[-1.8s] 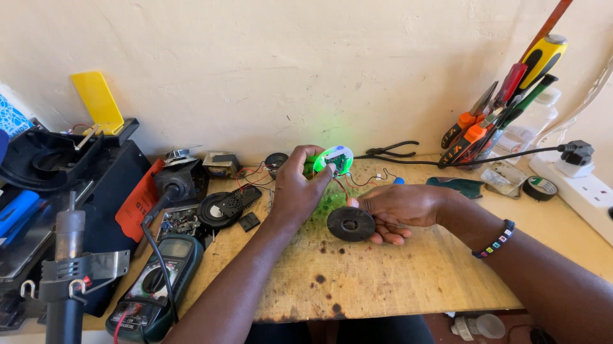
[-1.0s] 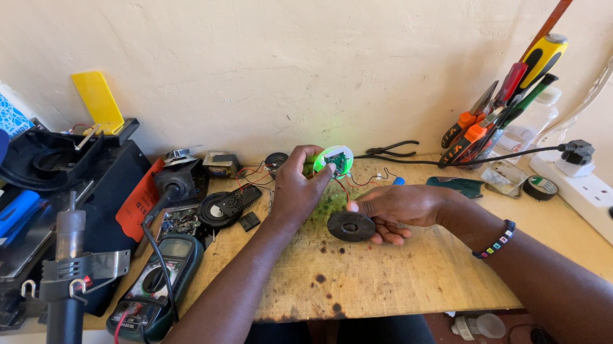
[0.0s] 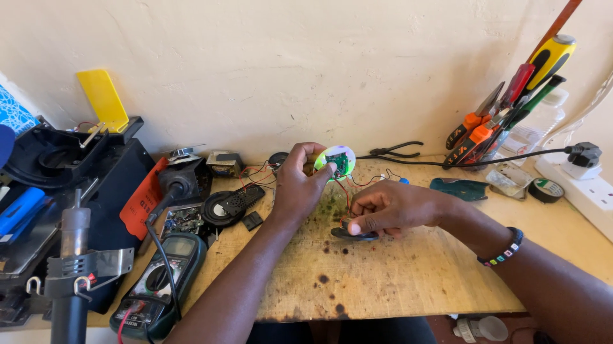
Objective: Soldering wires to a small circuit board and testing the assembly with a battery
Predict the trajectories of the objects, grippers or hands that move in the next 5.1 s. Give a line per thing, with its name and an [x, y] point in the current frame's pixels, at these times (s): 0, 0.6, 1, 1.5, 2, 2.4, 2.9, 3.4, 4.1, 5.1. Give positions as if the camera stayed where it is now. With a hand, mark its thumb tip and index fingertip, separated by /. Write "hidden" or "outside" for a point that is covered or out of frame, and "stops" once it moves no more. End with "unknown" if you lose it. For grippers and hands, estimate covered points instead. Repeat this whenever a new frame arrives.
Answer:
round white LED module with green circuit board: [335, 162] [361, 174] [369, 181] [368, 181] [366, 182] [366, 179] [331, 158] stops
round black speaker with red wires: [352, 232] [352, 226] [353, 225] stops
left hand: [330, 166]/[323, 149] [349, 172]/[350, 175] [359, 187]/[356, 185] [358, 188]/[357, 184] [357, 189]/[356, 185] [358, 184]/[359, 182] [335, 167]/[327, 149] [332, 167]/[330, 144] stops
right hand: [353, 231]/[361, 231] [349, 238]/[364, 216] [346, 232]/[372, 214] [345, 234]/[367, 212] [347, 233]/[370, 214] [352, 232]/[378, 216] [348, 226]/[361, 212] stops

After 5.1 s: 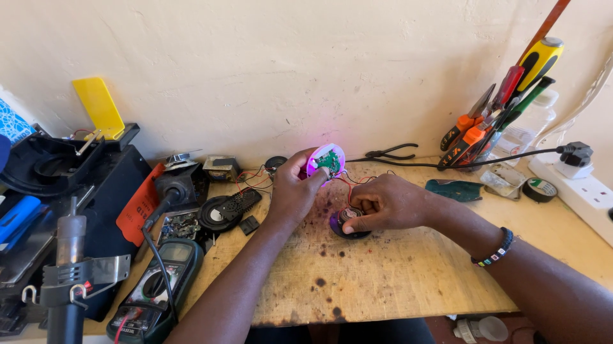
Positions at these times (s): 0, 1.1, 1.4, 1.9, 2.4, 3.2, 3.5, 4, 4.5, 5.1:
round white LED module with green circuit board: [326, 161] [325, 162] [326, 162] [328, 161] [329, 158] [332, 159] [334, 163] [337, 167] stops
left hand: [328, 170]/[327, 148] [327, 169]/[323, 147] [328, 169]/[325, 148] [328, 170]/[326, 148] [328, 166]/[321, 144] [329, 168]/[323, 146] [331, 167]/[331, 146] [331, 169]/[336, 151] [331, 168]/[337, 150] [330, 172]/[338, 155]

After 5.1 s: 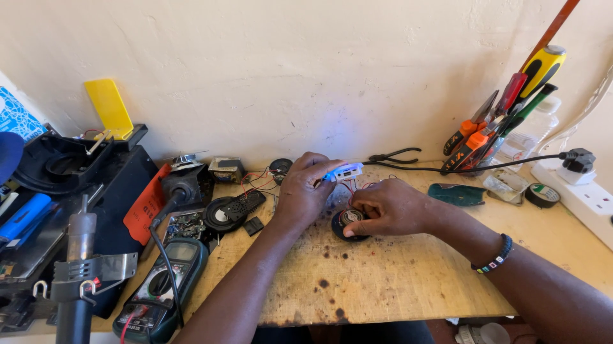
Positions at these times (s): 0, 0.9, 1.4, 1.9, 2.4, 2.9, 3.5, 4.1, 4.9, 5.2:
round white LED module with green circuit board: [344, 172] [348, 172] [355, 175] [350, 179] [343, 187] [339, 190] [338, 194] [334, 198] [326, 214] [325, 212]
round black speaker with red wires: [351, 224] [350, 224] [350, 223] [349, 225] [348, 224] [347, 223] [349, 223] [349, 224] [348, 247] [350, 250]
left hand: [335, 174]/[342, 158] [332, 173]/[348, 163] [346, 171]/[342, 179] [337, 174]/[335, 180] [325, 188]/[333, 180] [327, 195]/[331, 188] [326, 205]/[326, 194] [326, 210]/[325, 198] [324, 226]/[319, 213] [324, 224]/[319, 211]
right hand: [347, 233]/[361, 216] [346, 235]/[362, 215] [346, 234]/[365, 219] [345, 235]/[358, 217] [345, 234]/[358, 214] [339, 235]/[358, 214] [341, 234]/[361, 215] [342, 235]/[363, 217] [342, 255]/[364, 243] [347, 259]/[364, 246]

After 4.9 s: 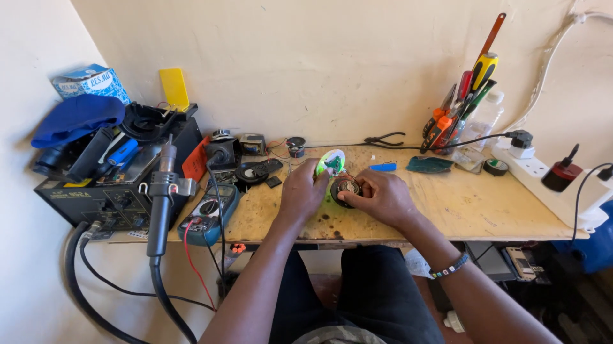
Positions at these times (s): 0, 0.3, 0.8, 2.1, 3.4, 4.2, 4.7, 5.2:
round white LED module with green circuit board: [331, 163] [331, 163] [332, 163] [325, 162] [327, 139] [326, 140] [323, 142] [319, 150]
round black speaker with red wires: [347, 190] [348, 193] [348, 194] [334, 173] [331, 150] [329, 156] [322, 163] [332, 175]
left hand: [330, 170]/[326, 165] [330, 169]/[326, 164] [330, 171]/[326, 163] [322, 168]/[316, 168] [325, 145]/[320, 152] [326, 146]/[318, 153] [325, 148]/[317, 150] [322, 156]/[318, 159]
right hand: [342, 195]/[358, 189] [346, 198]/[358, 191] [345, 197]/[360, 190] [338, 202]/[344, 190] [335, 175]/[341, 161] [332, 178]/[338, 164] [327, 180]/[334, 167] [338, 164]/[338, 168]

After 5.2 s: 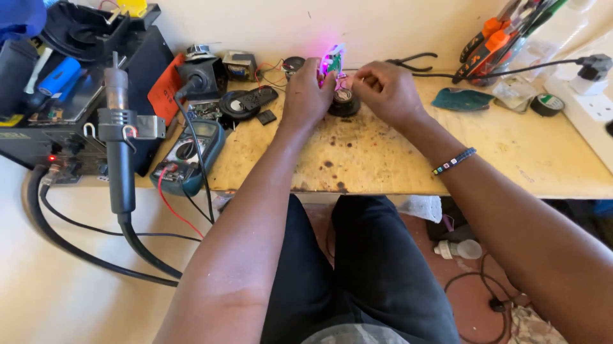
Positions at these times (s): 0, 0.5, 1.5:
round white LED module with green circuit board: [331, 62] [345, 62] [346, 57]
left hand: [336, 71]/[329, 75] [335, 64]/[318, 59] [335, 72]/[291, 48]
right hand: [355, 81]/[354, 87] [391, 42]/[374, 52] [405, 54]/[396, 53]

